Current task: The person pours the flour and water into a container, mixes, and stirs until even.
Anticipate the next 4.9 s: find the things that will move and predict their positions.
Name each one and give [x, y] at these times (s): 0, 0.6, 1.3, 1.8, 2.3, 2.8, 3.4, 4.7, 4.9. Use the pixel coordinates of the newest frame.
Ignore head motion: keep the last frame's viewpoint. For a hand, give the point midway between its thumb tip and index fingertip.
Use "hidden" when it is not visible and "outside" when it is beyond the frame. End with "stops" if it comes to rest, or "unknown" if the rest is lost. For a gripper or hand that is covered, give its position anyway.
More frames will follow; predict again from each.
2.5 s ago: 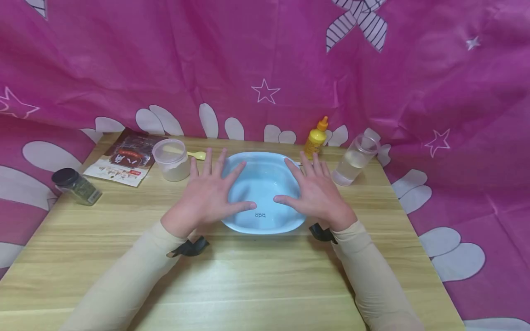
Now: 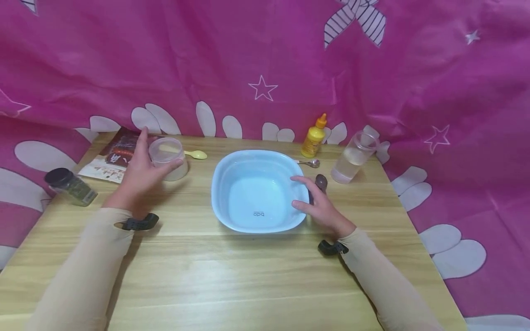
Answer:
clear plastic flour jar: [169, 159] [168, 159] [167, 159] [174, 155] [186, 150] [205, 150] [226, 154] [247, 167] [247, 167]
left hand: [154, 143] [162, 152] [163, 154] [169, 150] [176, 147] [193, 148] [211, 153] [239, 168] [240, 168]

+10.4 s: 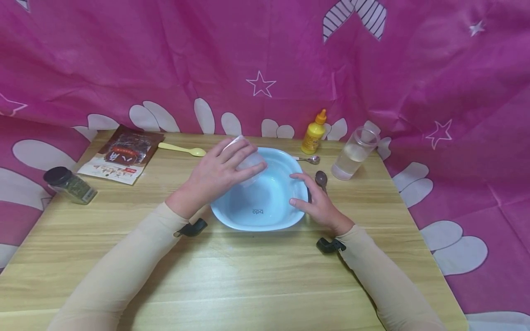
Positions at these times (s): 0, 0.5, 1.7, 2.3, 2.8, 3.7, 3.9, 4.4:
clear plastic flour jar: [244, 160] [244, 160] [241, 161] [237, 161] [230, 155] [191, 142] [186, 144] [175, 152]
left hand: [246, 165] [245, 165] [245, 164] [238, 161] [224, 152] [185, 134] [180, 136] [165, 141]

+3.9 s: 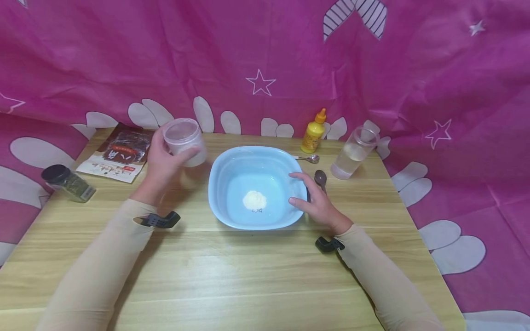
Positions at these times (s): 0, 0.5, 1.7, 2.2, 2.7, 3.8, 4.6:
clear plastic flour jar: [185, 143] [174, 151] stops
left hand: [179, 134] [164, 140] [155, 133] [169, 133] [201, 155] [214, 181] [214, 182]
right hand: [285, 187] [285, 187] [285, 186] [285, 186] [290, 183] [332, 161] [358, 159]

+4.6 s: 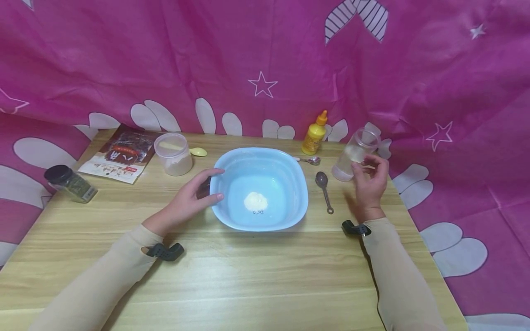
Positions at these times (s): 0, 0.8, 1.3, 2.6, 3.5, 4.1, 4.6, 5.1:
clear water bottle: [355, 154] [355, 154] [355, 154] [355, 156] [341, 153] [328, 156] [322, 159] [319, 161]
right hand: [359, 161] [356, 158] [347, 154] [346, 153] [330, 153] [321, 156] [316, 159] [314, 163]

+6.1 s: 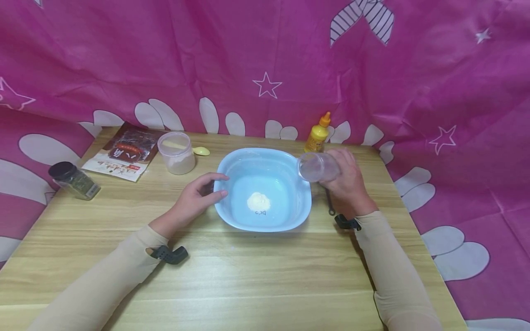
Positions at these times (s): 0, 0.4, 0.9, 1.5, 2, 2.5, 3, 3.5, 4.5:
clear water bottle: [321, 167] [320, 168] [320, 169] [320, 169] [320, 169] [319, 169] [319, 169] [319, 167] [344, 155]
right hand: [312, 166] [311, 166] [313, 166] [315, 165] [315, 165] [315, 165] [314, 165] [312, 166] [337, 157]

